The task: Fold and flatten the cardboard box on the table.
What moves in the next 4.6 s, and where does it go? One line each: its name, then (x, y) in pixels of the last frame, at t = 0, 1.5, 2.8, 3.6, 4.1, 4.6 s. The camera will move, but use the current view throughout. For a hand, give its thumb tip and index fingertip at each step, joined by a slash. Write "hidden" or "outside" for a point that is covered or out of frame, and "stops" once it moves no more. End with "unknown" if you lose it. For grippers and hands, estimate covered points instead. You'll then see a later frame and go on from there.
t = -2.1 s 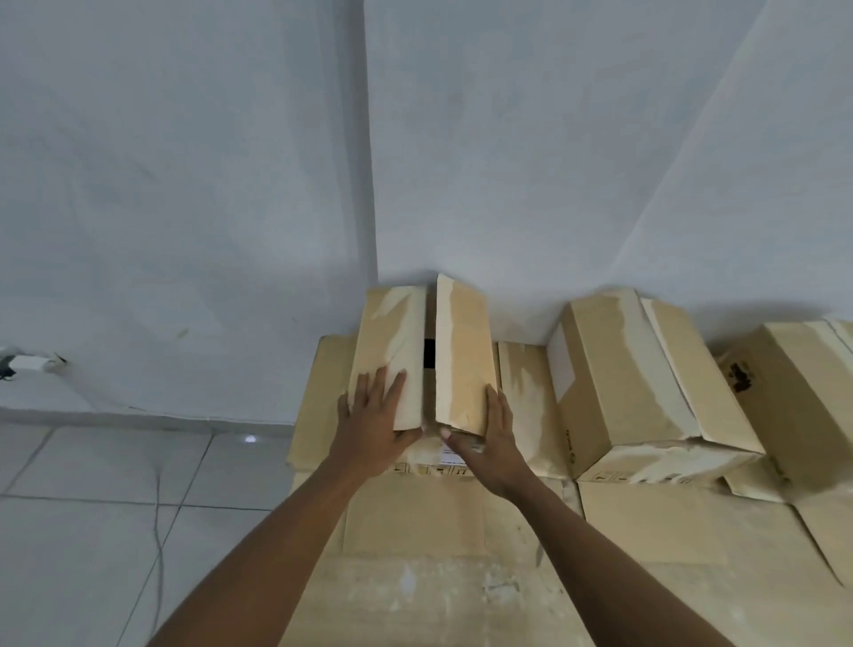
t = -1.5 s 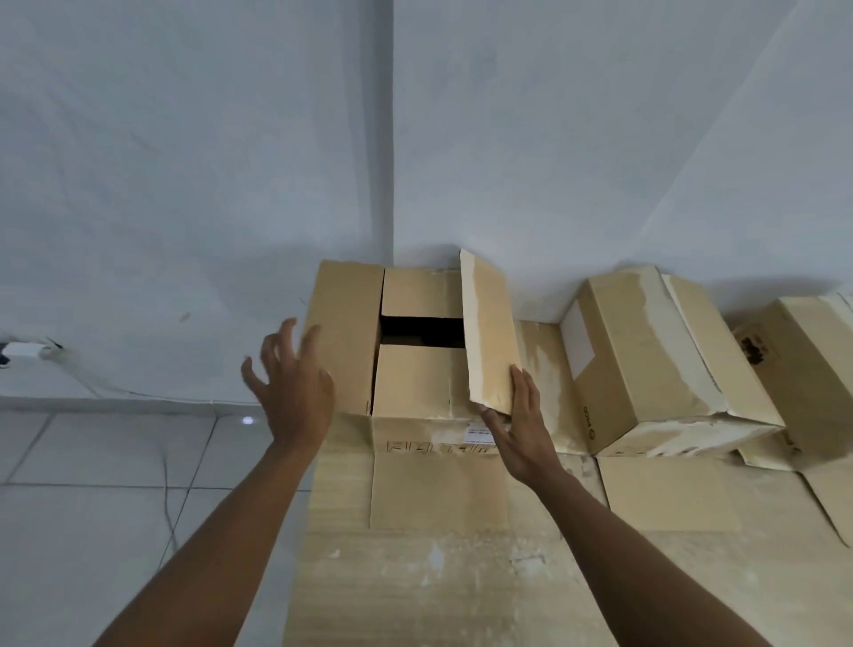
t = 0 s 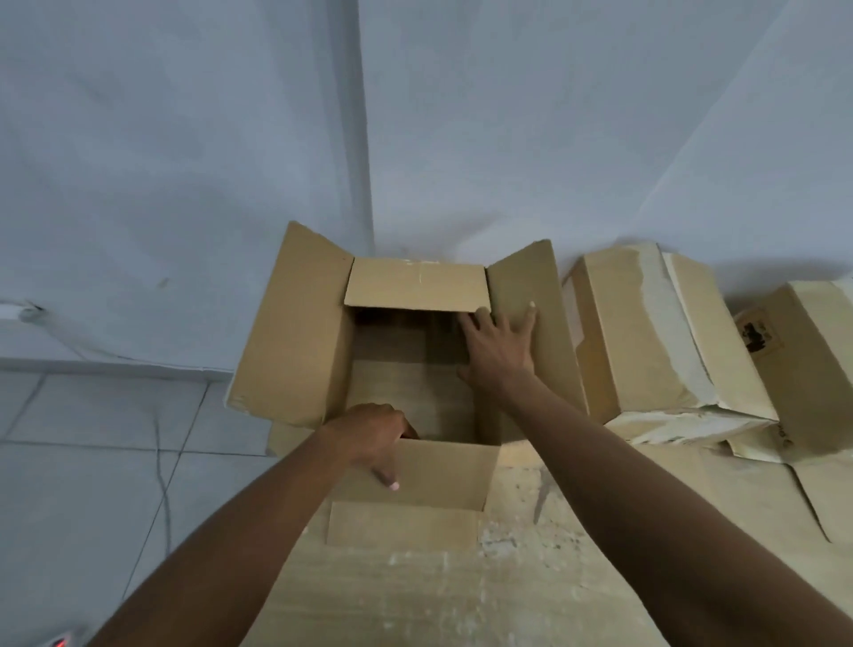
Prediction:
brown PICO cardboard box with barcode label: (416, 387) (388, 396) (375, 411) (368, 377) (376, 368) (403, 372)
left hand: (394, 495)/(405, 451) (332, 328)/(300, 267) (380, 424)/(363, 314) (362, 309)/(370, 257) (385, 285)/(403, 228) (344, 268)/(367, 208)
right hand: (457, 360)/(464, 310) (531, 268)/(534, 275) (405, 269)/(445, 249) (422, 268)/(442, 260) (481, 347)/(491, 370) (564, 364)/(498, 365)

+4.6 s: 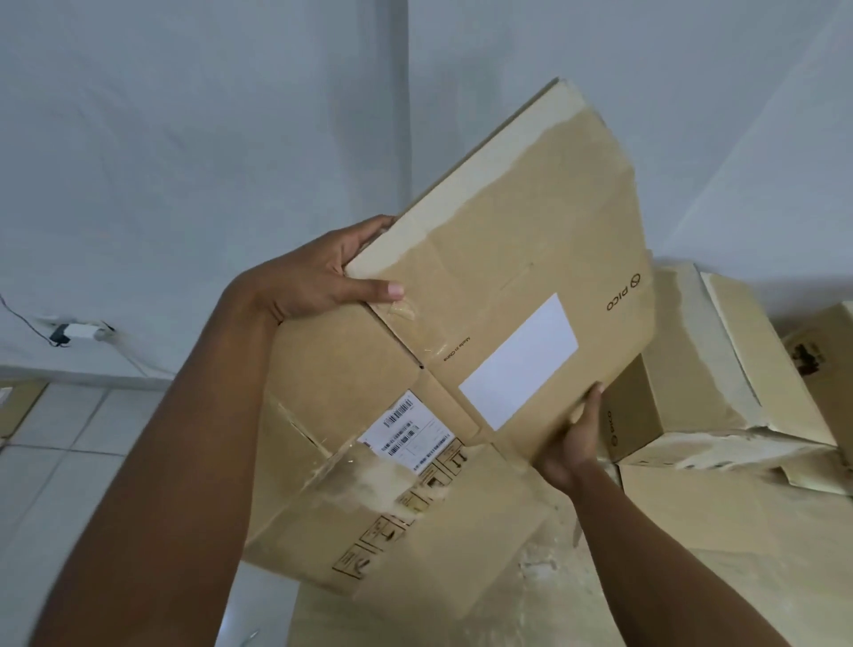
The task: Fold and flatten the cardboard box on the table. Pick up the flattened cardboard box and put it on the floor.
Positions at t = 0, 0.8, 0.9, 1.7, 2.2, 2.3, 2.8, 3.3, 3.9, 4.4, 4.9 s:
brown PICO cardboard box with barcode label: (446, 387) (434, 468) (432, 469) (433, 468) (432, 466) (434, 466) (434, 463) (435, 468) (437, 467) (431, 466) (460, 444)
left hand: (399, 290)/(418, 236) (364, 428)/(348, 404) (364, 429)/(339, 407) (424, 524)/(394, 476) (419, 485)/(399, 448) (423, 442)/(411, 409) (438, 410)/(417, 377) (436, 412)/(418, 380) (360, 436)/(328, 424) (357, 414)/(334, 410) (381, 379)/(366, 367)
right hand: (603, 382)/(536, 383) (539, 424)/(545, 406) (531, 436)/(547, 405) (441, 536)/(465, 485) (443, 494)/(463, 457) (445, 453)/(463, 419) (449, 410)/(471, 380) (452, 414)/(470, 382) (518, 443)/(544, 437) (524, 429)/(534, 427) (573, 402)/(582, 403)

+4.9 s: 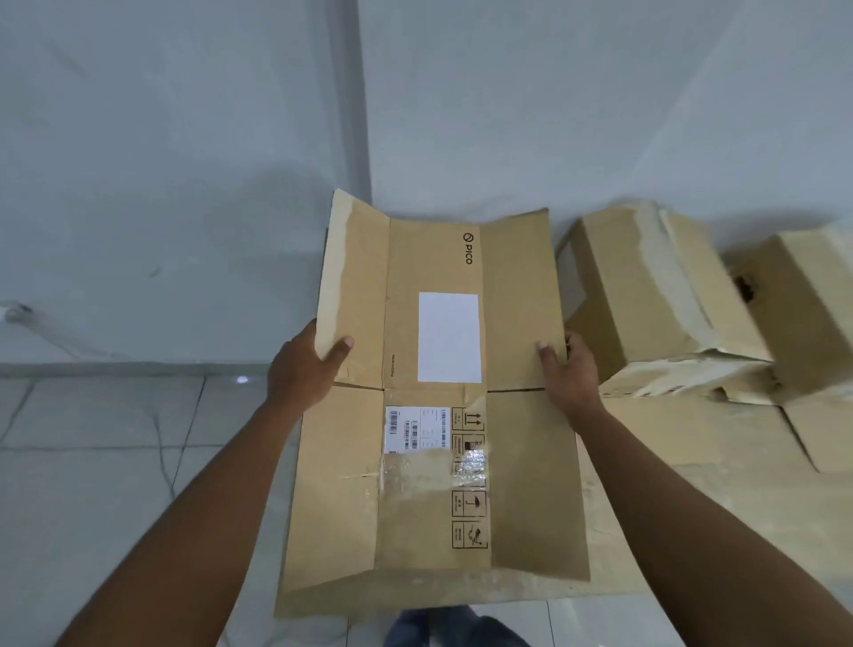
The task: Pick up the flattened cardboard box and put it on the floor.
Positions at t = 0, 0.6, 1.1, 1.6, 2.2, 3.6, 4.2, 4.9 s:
brown PICO cardboard box with barcode label: (436, 394) (566, 322) (749, 370) outside outside (731, 458) (675, 458) (670, 451)
left hand: (350, 334)/(331, 324) (530, 256)/(509, 256) outside outside outside (826, 427)/(805, 426) (732, 442)/(716, 435) (725, 442)/(701, 444)
right hand: (543, 342)/(551, 343) (831, 293)/(824, 285) outside outside outside outside (800, 442)/(799, 432) (796, 444)/(800, 440)

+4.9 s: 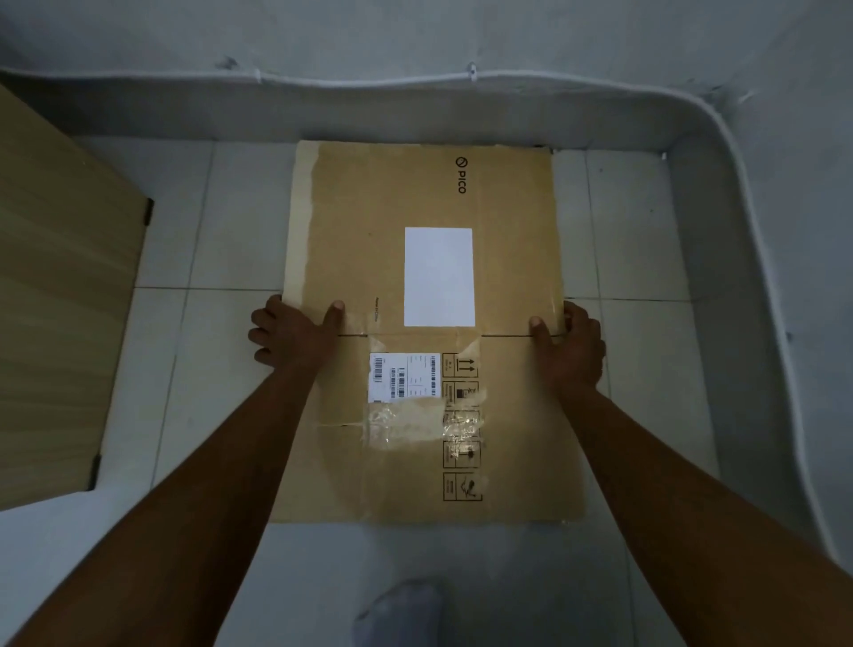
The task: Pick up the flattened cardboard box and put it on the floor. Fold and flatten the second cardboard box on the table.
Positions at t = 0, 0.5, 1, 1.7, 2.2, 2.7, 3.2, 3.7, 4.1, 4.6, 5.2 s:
left hand: (338, 304)/(277, 306) (341, 302)/(272, 294) (424, 380)/(384, 305) (405, 334)/(379, 251) unknown
right hand: (536, 317)/(566, 307) (536, 316)/(574, 305) (477, 365)/(502, 314) (433, 347)/(461, 290) unknown

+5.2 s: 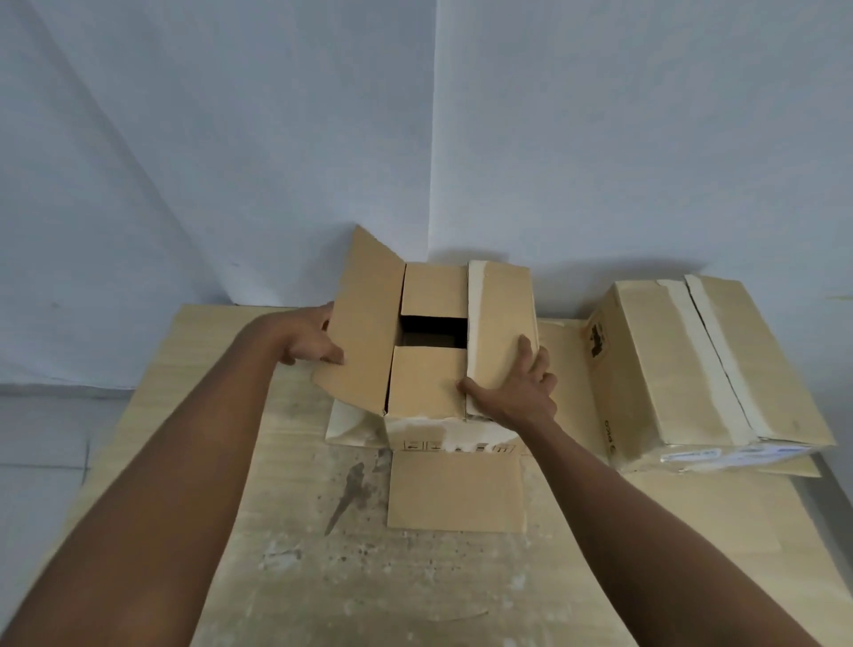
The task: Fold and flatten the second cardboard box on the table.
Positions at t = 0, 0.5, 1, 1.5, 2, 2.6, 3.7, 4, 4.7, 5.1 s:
brown PICO cardboard box with torn tape marks: (446, 360) (463, 360) (446, 373) (413, 416) (401, 415) (402, 424) (360, 400) (357, 402) (354, 394) (349, 365)
left hand: (344, 362)/(341, 311) (426, 331)/(416, 347) (432, 457)/(441, 404) (376, 521)/(389, 478) (398, 485)/(397, 457) (325, 328)/(291, 304) (358, 394)/(350, 311) (339, 387)/(365, 301) (342, 315)/(368, 288) (345, 280)/(346, 256)
right hand: (461, 383)/(524, 339) (576, 340)/(564, 343) (597, 368)/(582, 370) (471, 383)/(482, 340) (476, 281)/(486, 303) (503, 312)/(534, 286) (454, 273)/(457, 288) (463, 288)/(450, 294) (461, 281)/(456, 285) (441, 369)/(447, 390)

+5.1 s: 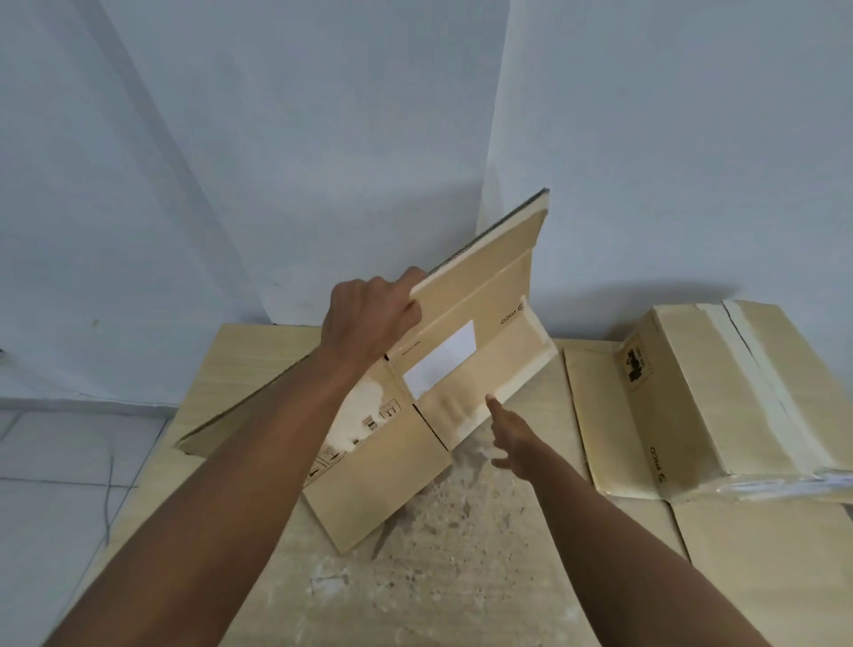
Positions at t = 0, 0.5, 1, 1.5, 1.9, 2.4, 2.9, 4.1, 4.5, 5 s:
brown PICO cardboard box with torn tape marks: (400, 387) (427, 388) (388, 453) (335, 480) (327, 481) (315, 481) (318, 490) (323, 495) stops
left hand: (407, 304)/(409, 281) (374, 275)/(379, 251) (299, 386)/(295, 376) (283, 452)/(256, 431) (315, 472)/(288, 445) (311, 472)/(287, 444) (321, 483)/(289, 448) (317, 504)/(285, 461) (314, 444)/(290, 429) (328, 386)/(303, 368)
right hand: (490, 391)/(491, 412) (557, 381)/(515, 397) (492, 414)/(488, 421) (425, 415)/(416, 422) (400, 457)/(386, 468) (375, 493)/(368, 505) (352, 443)/(357, 446) (352, 508)/(378, 454) (353, 455)/(373, 423) (349, 385)/(375, 358)

